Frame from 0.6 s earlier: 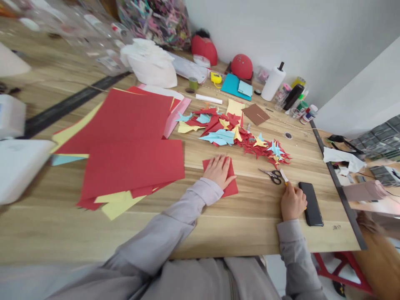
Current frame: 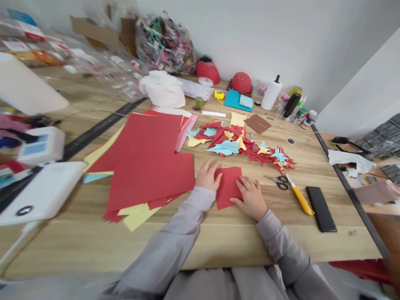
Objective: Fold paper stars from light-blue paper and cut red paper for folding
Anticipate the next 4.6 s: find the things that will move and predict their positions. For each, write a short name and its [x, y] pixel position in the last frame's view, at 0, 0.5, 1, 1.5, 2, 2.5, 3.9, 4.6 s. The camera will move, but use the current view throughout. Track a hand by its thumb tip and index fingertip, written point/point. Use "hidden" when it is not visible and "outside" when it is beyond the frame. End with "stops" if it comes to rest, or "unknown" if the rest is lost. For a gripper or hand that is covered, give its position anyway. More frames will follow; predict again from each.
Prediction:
small red paper sheet: [230, 186] [244, 181] [243, 182] [241, 186] [239, 187] [238, 183] [240, 193] [241, 195]
small red paper sheet: hidden [226, 187] [221, 180] [186, 180] [182, 179] stops
left hand: [222, 172]/[220, 163] [227, 181]/[222, 172] [216, 173]/[219, 163] [197, 172]/[201, 163] [236, 211]/[241, 184] [235, 205]/[236, 185] [241, 211]/[242, 197] [245, 219]/[241, 196]
right hand: [231, 199]/[235, 181] [244, 191]/[249, 179] [245, 192]/[249, 180] [241, 196]/[244, 182] [242, 193]/[244, 181] [247, 194]/[243, 187] [250, 192]/[251, 184] [254, 191]/[256, 184]

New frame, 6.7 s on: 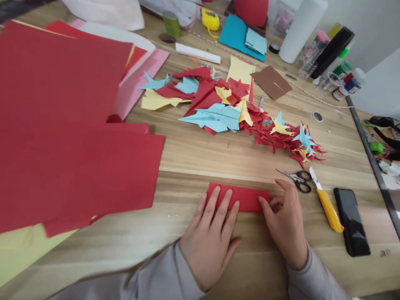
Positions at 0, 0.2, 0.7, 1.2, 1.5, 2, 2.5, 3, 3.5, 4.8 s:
small red paper sheet: [238, 198] [237, 198] [237, 198] [237, 198] [237, 198] [236, 198] [234, 187] stops
left hand: [243, 237]/[239, 203] [242, 237]/[238, 203] [243, 236]/[238, 203] [244, 234]/[239, 203] [244, 236]/[238, 204] [243, 237]/[238, 203] [245, 230]/[237, 193] stops
right hand: [266, 196]/[274, 181] [266, 196]/[272, 183] [266, 195]/[272, 185] [255, 216]/[254, 204] [256, 217]/[253, 205] [258, 217]/[253, 205] [253, 205]/[250, 194] [255, 206]/[250, 195] [257, 205]/[251, 192] [261, 200]/[252, 190]

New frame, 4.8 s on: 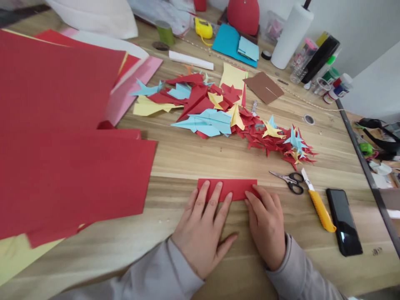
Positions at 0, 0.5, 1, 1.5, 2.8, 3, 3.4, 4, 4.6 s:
right hand: [254, 203]/[244, 193] [252, 204]/[245, 194] [251, 205]/[246, 194] [251, 205]/[245, 194] [253, 204]/[245, 194] [250, 203]/[244, 194] [246, 204]/[244, 196] [243, 207]/[243, 195] [234, 217]/[236, 198]

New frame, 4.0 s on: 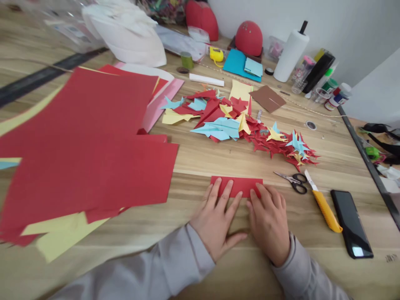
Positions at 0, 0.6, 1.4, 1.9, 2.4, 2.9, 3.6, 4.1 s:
small red paper sheet: [236, 187] [237, 186] [237, 188] [248, 181] [248, 179] [248, 179] [247, 174] [249, 183]
left hand: [247, 234]/[242, 194] [244, 232]/[241, 192] [226, 214]/[224, 192] [244, 175]/[238, 160] [244, 180]/[241, 166] [243, 174]/[240, 160] [236, 174]/[240, 162] [236, 172]/[240, 162]
right hand: [250, 202]/[250, 192] [241, 212]/[243, 194] [260, 203]/[256, 199] [239, 215]/[241, 210] [240, 217]/[238, 214] [240, 218]/[237, 211] [236, 195]/[237, 189] [242, 225]/[238, 214]

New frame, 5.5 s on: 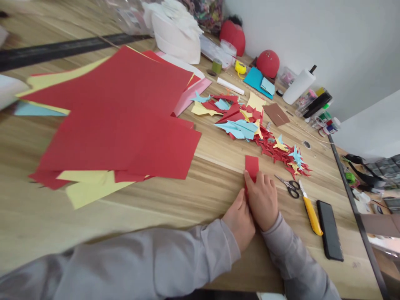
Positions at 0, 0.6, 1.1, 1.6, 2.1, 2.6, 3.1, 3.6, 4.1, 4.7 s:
left hand: [256, 218]/[257, 202] [251, 216]/[258, 202] [249, 194]/[248, 182] [247, 165]/[248, 158] [247, 161]/[248, 157] [246, 165]/[249, 157] [244, 164]/[249, 157] [244, 165]/[247, 156] [246, 164]/[255, 155] [247, 164]/[255, 150]
right hand: [249, 185]/[246, 171] [250, 163]/[245, 157] [256, 188]/[249, 175] [251, 188]/[245, 177] [252, 185]/[248, 179] [246, 173]/[247, 165] [244, 194]/[244, 188] [248, 200]/[246, 199] [248, 191]/[260, 190] [253, 191]/[261, 187]

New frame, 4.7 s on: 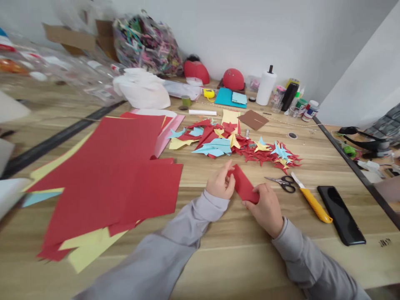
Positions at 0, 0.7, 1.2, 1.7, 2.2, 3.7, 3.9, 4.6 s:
small red paper sheet: [245, 185] [242, 180] [242, 190] [243, 189] [246, 188] [245, 198] [247, 192] [253, 190]
left hand: [231, 177]/[233, 161] [247, 178]/[237, 178] [252, 187]/[239, 189] [248, 182]/[237, 180] [242, 183]/[238, 169] [236, 183]/[242, 182] [236, 183]/[242, 180] [221, 166]/[226, 160]
right hand: [247, 200]/[253, 193] [244, 201]/[246, 201] [242, 197]/[252, 203] [249, 191]/[248, 192] [254, 186]/[256, 181] [251, 184]/[247, 180] [253, 178]/[250, 175] [256, 176]/[253, 176]

